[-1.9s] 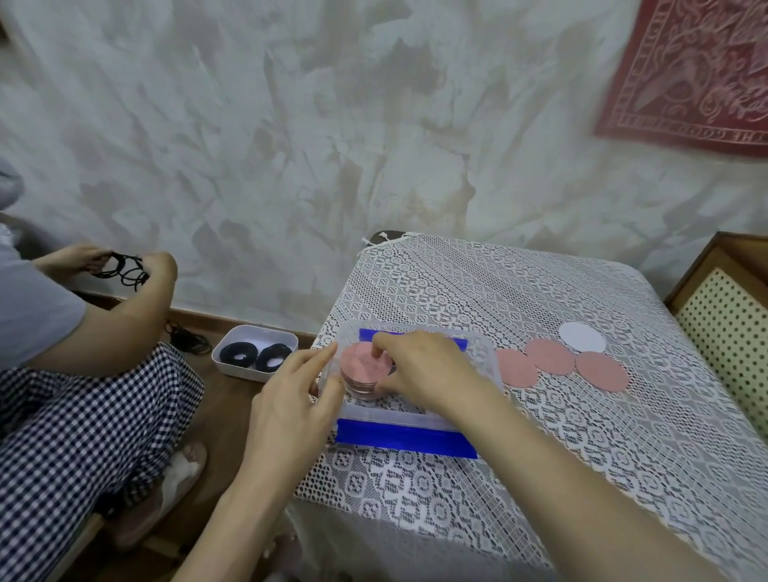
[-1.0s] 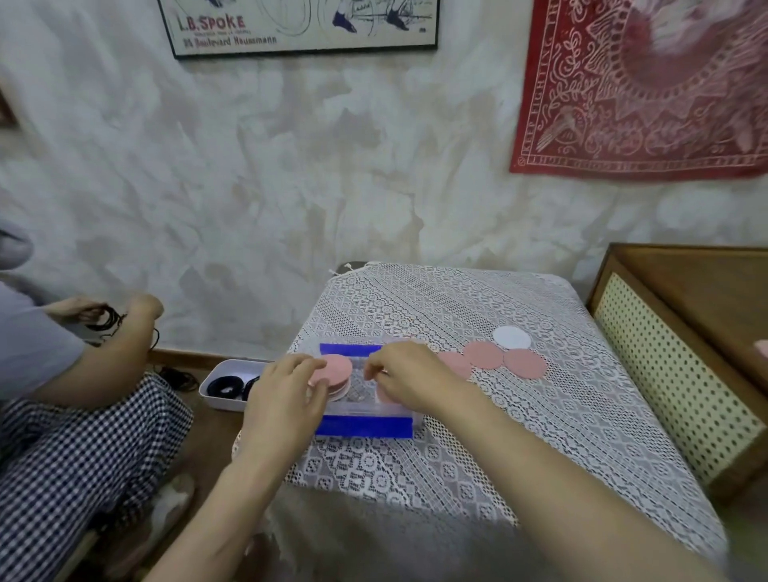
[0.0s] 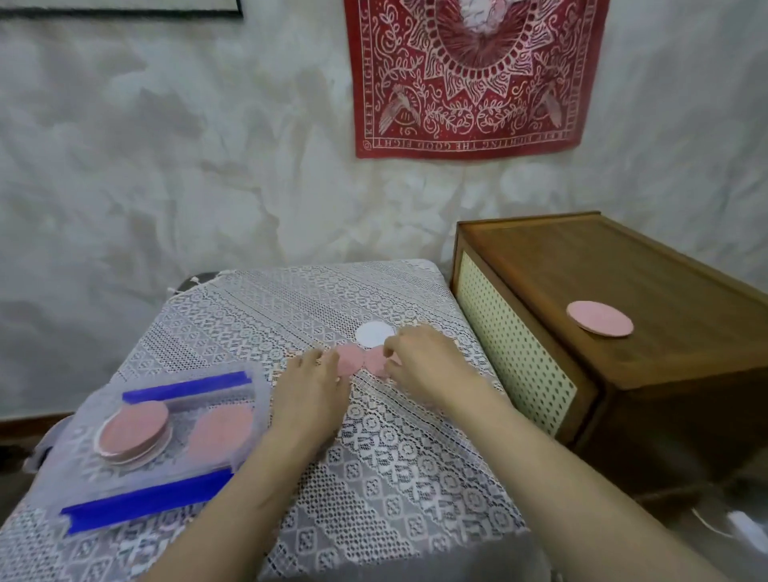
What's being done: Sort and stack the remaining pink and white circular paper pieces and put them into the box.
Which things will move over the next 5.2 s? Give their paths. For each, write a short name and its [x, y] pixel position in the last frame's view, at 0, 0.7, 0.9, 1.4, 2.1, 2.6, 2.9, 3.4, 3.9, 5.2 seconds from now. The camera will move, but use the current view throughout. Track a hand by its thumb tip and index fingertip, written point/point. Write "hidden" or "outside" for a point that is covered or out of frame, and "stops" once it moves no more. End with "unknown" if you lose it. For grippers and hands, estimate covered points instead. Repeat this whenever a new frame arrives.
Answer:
pink paper circle: [347, 359] [347, 359] [347, 359] [347, 359] [352, 416] [358, 413] [377, 394] [354, 439] [346, 438] hidden
pink paper circle: [379, 361] [379, 361] [379, 361] [379, 361] [379, 361] [379, 361] [379, 361] [393, 388] [408, 415] [354, 438]
left hand: [346, 370]/[337, 356] [369, 418]/[349, 394] [362, 434]/[358, 400] [333, 442]/[320, 396] [326, 440]/[320, 462] [312, 449]/[321, 447] [309, 445]/[321, 435] [340, 432]/[348, 425] [330, 437]/[343, 417] [335, 431]/[344, 400]
right hand: [387, 357]/[389, 351] [384, 390]/[378, 387] [383, 404]/[379, 408] [332, 436]/[323, 405] [348, 411]/[344, 415] [346, 432]/[352, 402] [380, 386]/[381, 394] [354, 428]/[360, 432] [396, 417]/[399, 405] [357, 429]/[359, 426]

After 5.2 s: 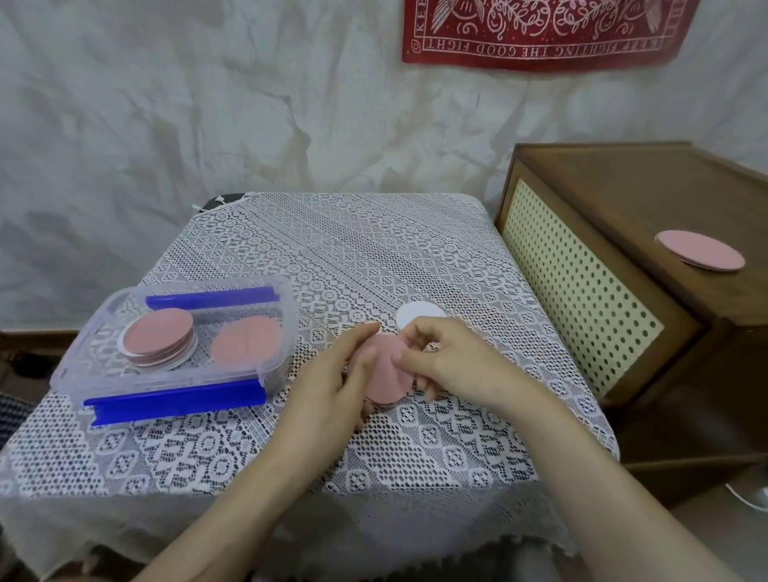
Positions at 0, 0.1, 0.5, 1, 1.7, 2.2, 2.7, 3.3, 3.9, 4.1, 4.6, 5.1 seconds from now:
pink paper circle: [385, 367] [382, 367] [371, 362] [369, 362] hidden hidden hidden hidden hidden hidden hidden hidden
white paper circle: [420, 316] [420, 316] [416, 318] [418, 320] [395, 351] [393, 350] [390, 349] [387, 363] [289, 368] [194, 339] [135, 324] [116, 327]
left hand: [372, 351]/[382, 321] [379, 358]/[383, 322] [362, 351]/[369, 316] [361, 352]/[366, 316] [380, 349]/[386, 311] [371, 346]/[387, 332] [368, 348]/[381, 343] [370, 357]/[376, 337] [221, 403]/[226, 397] [116, 377]/[121, 384] [51, 343]/[65, 322] [67, 346]/[66, 309]
right hand: [393, 354]/[395, 352] [392, 352]/[395, 351] [407, 328]/[426, 301] [429, 309]/[434, 308] [402, 344]/[406, 340] [409, 346]/[403, 341] [410, 335]/[404, 336] [413, 349]/[401, 342] [335, 353]/[321, 336] [257, 326]/[243, 315] [191, 307]/[181, 307] [149, 361]/[160, 314]

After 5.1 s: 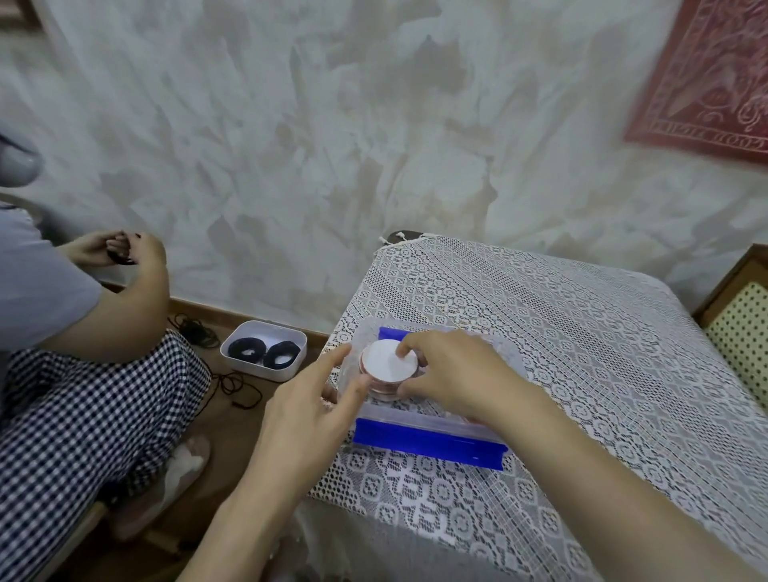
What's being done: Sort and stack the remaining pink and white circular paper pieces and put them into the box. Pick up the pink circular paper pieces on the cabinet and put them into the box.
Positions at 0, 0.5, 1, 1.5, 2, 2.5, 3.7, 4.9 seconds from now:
clear plastic box with blue latches: [432, 395] [432, 395] [432, 387] [468, 391] [524, 399] stops
white paper circle: [389, 360] [386, 356] [392, 356] [424, 361] [472, 364] [453, 359] stops
small stack of pink paper circles: outside outside outside outside outside outside outside [713, 528]
left hand: [366, 372]/[351, 334] [362, 370]/[351, 336] [382, 386]/[352, 337] [444, 417]/[390, 337] [549, 399]/[484, 328] outside outside [681, 522]/[689, 511]
right hand: [393, 392]/[396, 347] [400, 377]/[393, 340] [496, 384]/[502, 352] [531, 446]/[547, 367] [628, 425]/[625, 382] outside outside [740, 532]/[734, 527]

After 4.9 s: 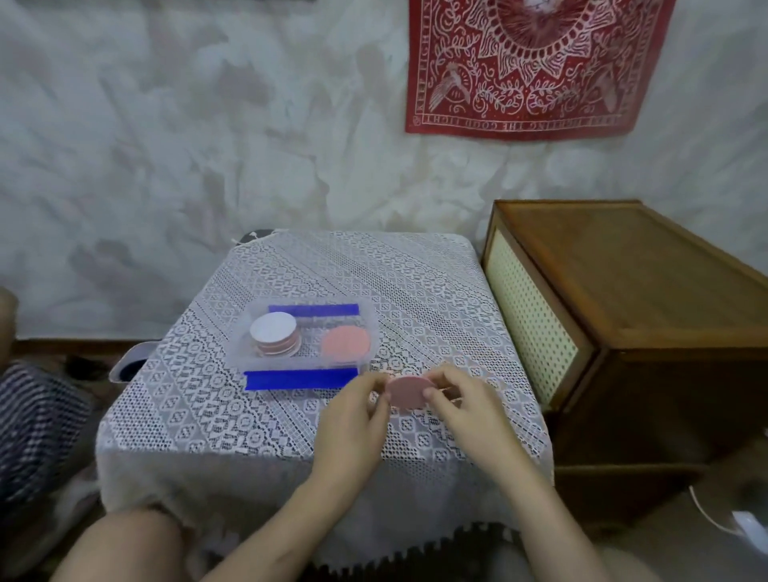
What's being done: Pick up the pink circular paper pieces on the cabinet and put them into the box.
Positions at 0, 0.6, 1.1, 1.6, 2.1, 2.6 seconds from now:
small stack of pink paper circles: [409, 391] [387, 392] [368, 387] [331, 353] [283, 322] [273, 328]
left hand: [389, 393]/[394, 385] [366, 392]/[368, 381] [344, 386]/[350, 376] [278, 364]/[261, 342] [260, 335]/[241, 311] [246, 335]/[234, 303]
right hand: [425, 389]/[418, 386] [408, 389]/[401, 384] [389, 382]/[383, 382] [353, 340]/[344, 333] [298, 308]/[294, 304] [275, 336]/[281, 323]

